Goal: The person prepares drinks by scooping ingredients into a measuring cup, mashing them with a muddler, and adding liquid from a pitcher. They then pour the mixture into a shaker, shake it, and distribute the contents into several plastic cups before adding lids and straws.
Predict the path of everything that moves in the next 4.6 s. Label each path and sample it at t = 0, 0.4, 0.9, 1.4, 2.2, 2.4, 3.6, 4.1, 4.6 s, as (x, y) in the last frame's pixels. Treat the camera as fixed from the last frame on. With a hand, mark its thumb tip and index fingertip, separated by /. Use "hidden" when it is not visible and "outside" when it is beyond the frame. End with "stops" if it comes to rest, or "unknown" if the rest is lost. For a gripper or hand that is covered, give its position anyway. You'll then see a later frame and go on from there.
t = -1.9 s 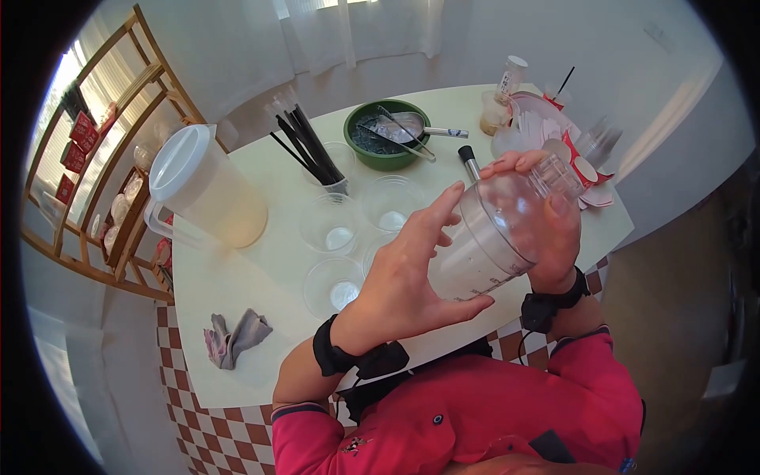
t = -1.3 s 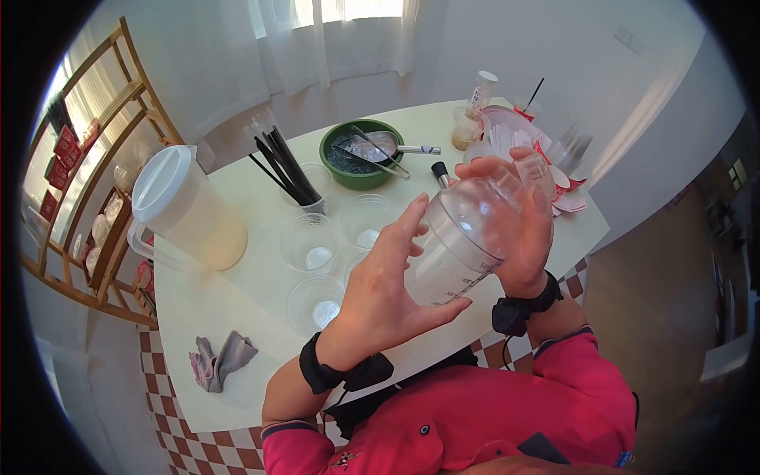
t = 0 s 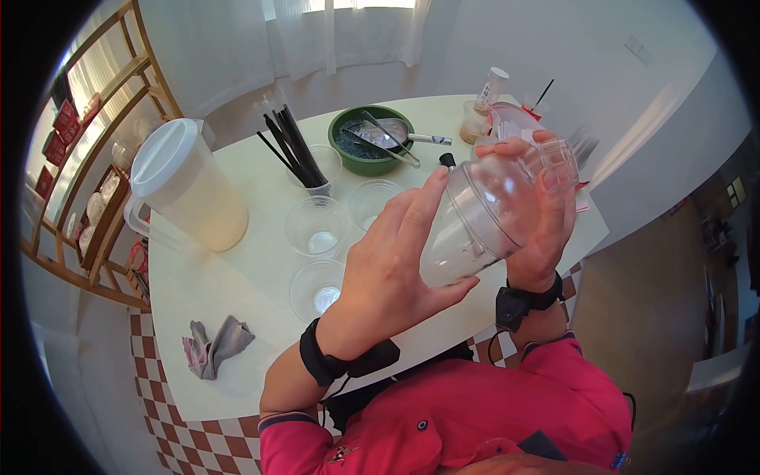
clear measuring shaker cup: (451, 237) (439, 236) (378, 221) (377, 224) (410, 227) (418, 236) (306, 208) (251, 200) (215, 187)
clear domed shaker lid: (503, 197) (483, 185) (428, 156) (415, 165) (397, 196) (418, 194) (454, 210) (437, 205) (435, 203)
small clear shaker cap: (555, 164) (571, 135) hidden hidden hidden hidden (486, 243) stops
left hand: (461, 277)/(440, 168) (452, 278)/(419, 158) (418, 257)/(328, 134) (408, 265)/(338, 133) (438, 267)/(382, 147) (439, 279)/(394, 150) (359, 258)/(232, 126) (309, 248)/(181, 136) (270, 237)/(154, 138)
right hand: (549, 172)/(530, 128) (570, 140)/(544, 107) (468, 224)/(460, 209) (453, 214)/(448, 209) (439, 248)/(476, 105) (470, 247)/(488, 110) (478, 226)/(459, 188) (455, 228)/(433, 176) (399, 159)/(400, 126)

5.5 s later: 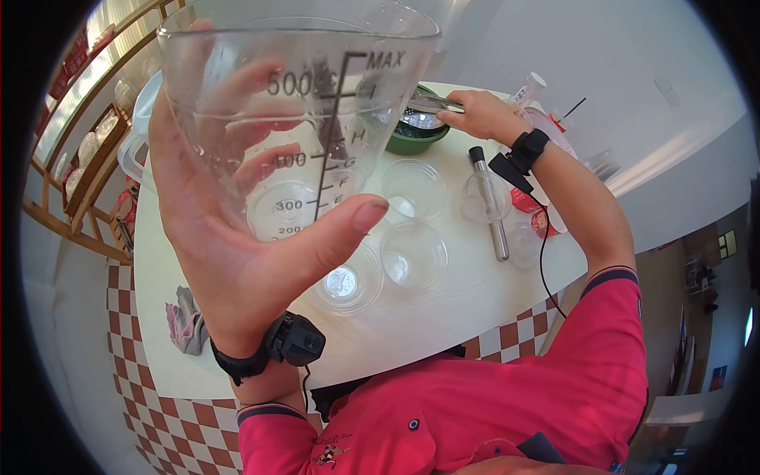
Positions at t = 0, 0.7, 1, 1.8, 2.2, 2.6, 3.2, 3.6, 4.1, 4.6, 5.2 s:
clear measuring shaker cup: (294, 125) (303, 115) (340, 106) (354, 106) (355, 109) (346, 114) stops
perforated metal tongs: (432, 104) (426, 102) (442, 97) (444, 100) (450, 97) (456, 77) (420, 17) (444, 98) (421, 109) (420, 109) (425, 44)
ice cube: hidden hidden hidden hidden hidden (408, 80) (333, 144) (316, 162) (314, 161) (312, 162) hidden
left hand: (390, 197)/(206, 39) (374, 184)/(217, 42) (374, 171)/(261, 45) (379, 174)/(288, 53) (379, 170)/(294, 57) (369, 167)/(298, 73) (364, 165)/(303, 70) (365, 161)/(293, 60) (363, 161)/(293, 59) (362, 162)/(291, 59) (358, 165)/(302, 73)
right hand: (441, 116)/(451, 109) (432, 111)/(440, 114) (441, 109)/(452, 114) (446, 110)/(454, 111) (447, 106)/(455, 113) (459, 91)/(461, 103) (464, 88)/(459, 98) (458, 107)/(467, 99) (440, 115)/(450, 116) (437, 114)/(446, 115) (498, 75)/(490, 85)

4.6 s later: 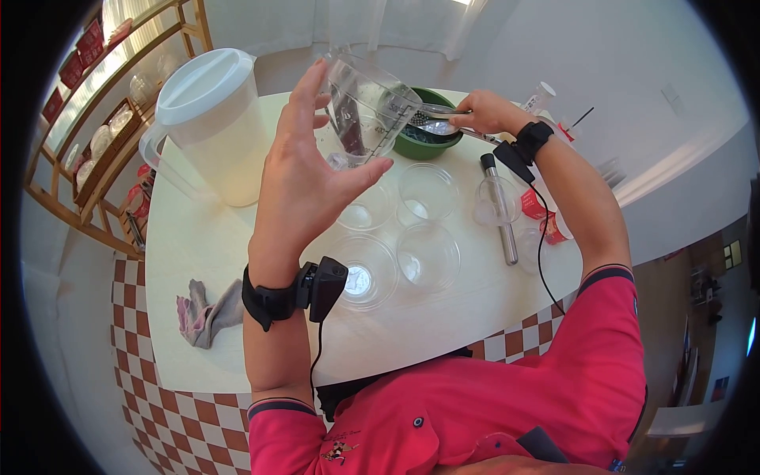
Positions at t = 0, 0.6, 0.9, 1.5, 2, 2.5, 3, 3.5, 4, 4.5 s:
clear measuring shaker cup: (366, 113) (368, 117) (368, 119) (305, 103) (365, 104) (425, 182) (403, 193) (391, 194) (380, 202) (464, 163)
perforated metal tongs: (442, 115) (479, 65) (471, 72) (590, 118) (584, 142) (540, 123) (533, 123) (539, 124) (535, 128) (546, 123)
left hand: (385, 163)/(321, 62) (380, 167)/(329, 77) (387, 167)/(327, 69) (353, 111)/(265, 58) (407, 128)/(303, 45) (482, 233)/(343, 103) (463, 234)/(321, 127) (454, 236)/(306, 136) (445, 245)/(295, 145) (503, 221)/(412, 97)
right hand: (452, 121)/(459, 123) (512, 86)/(504, 94) (511, 93)/(498, 92) (603, 151)/(586, 146) (595, 157)/(587, 157) (549, 124)/(556, 132) (543, 128)/(547, 127) (548, 124)/(549, 129) (543, 128)/(545, 134) (558, 126)/(559, 133)

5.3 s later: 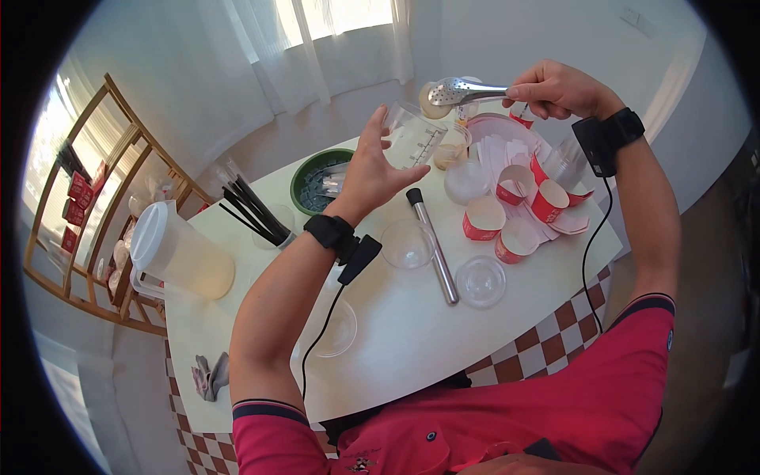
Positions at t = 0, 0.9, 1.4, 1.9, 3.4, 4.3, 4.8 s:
clear measuring shaker cup: (413, 140) (165, 327) (215, 400) (220, 410) (328, 397) (316, 390) (313, 392)
perforated metal tongs: (475, 91) (344, 167) (333, 183) (337, 190) stops
steel muddler with black tip: (433, 246) (433, 246) (433, 246) (433, 246) (455, 167) (403, 283) (242, 413)
lemon slice: (433, 101) (196, 339) (200, 395) (236, 410) (321, 402) (308, 400) (304, 402)
left hand: (425, 172)/(380, 110) (210, 359)/(124, 298) (253, 394)/(146, 380) (266, 432)/(177, 372) (347, 423)/(296, 371) (340, 417)/(284, 366) (337, 416)/(282, 368)
right hand: (507, 91)/(509, 106) (364, 170)/(371, 150) (343, 192)/(363, 185) (335, 178)/(354, 162) (444, 145)/(449, 136) (457, 255)/(408, 250) (236, 430)/(216, 415)

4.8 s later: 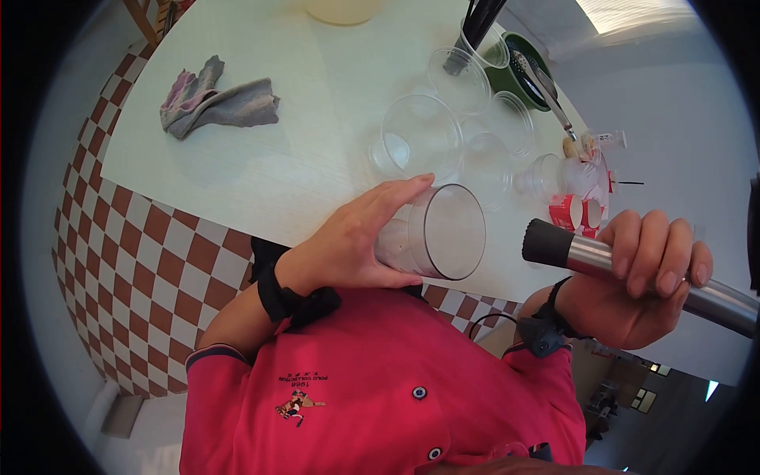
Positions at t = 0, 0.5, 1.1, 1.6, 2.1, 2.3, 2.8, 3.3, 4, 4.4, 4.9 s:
steel muddler with black tip: (641, 273) (526, 260) (544, 274) (518, 284) (518, 268) (518, 248) (507, 262) (496, 286) (536, 284) (541, 298) (537, 269)
right hand: (679, 301)/(699, 282) (641, 306)/(621, 274) (661, 361)/(634, 348) (610, 352)/(594, 334) (640, 333)/(619, 321) (642, 309)/(614, 295) (629, 338)/(601, 325) (615, 374)/(584, 350) (631, 390)/(606, 369) (646, 397)/(623, 378) (664, 379)/(640, 362)

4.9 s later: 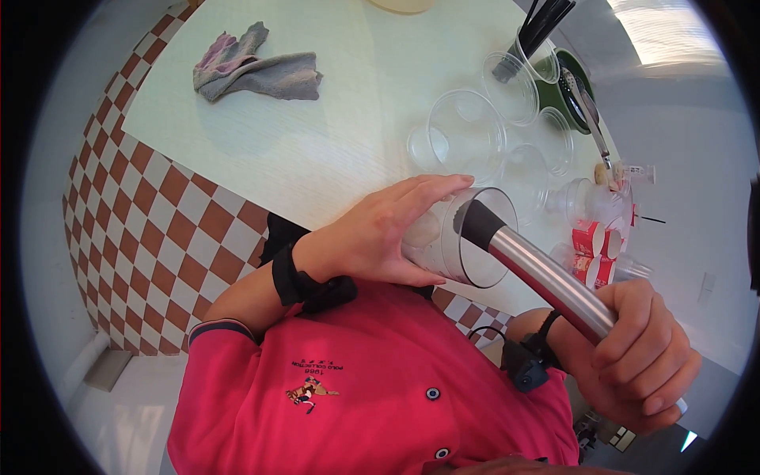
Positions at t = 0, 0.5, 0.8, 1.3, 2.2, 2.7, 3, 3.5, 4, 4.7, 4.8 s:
steel muddler with black tip: (570, 297) (549, 307) (550, 307) (561, 297) (563, 308) (575, 304) (585, 307) (575, 315) (574, 314) (583, 305) (584, 302)
right hand: (665, 424)/(647, 404) (635, 433)/(613, 403) (648, 423)/(621, 395) (665, 392)/(635, 373) (647, 412)/(625, 381) (655, 397)/(630, 365) (667, 397)/(644, 376) (662, 395)/(635, 375) (680, 378)/(649, 368) (685, 356)/(656, 354) (686, 353)/(657, 350)

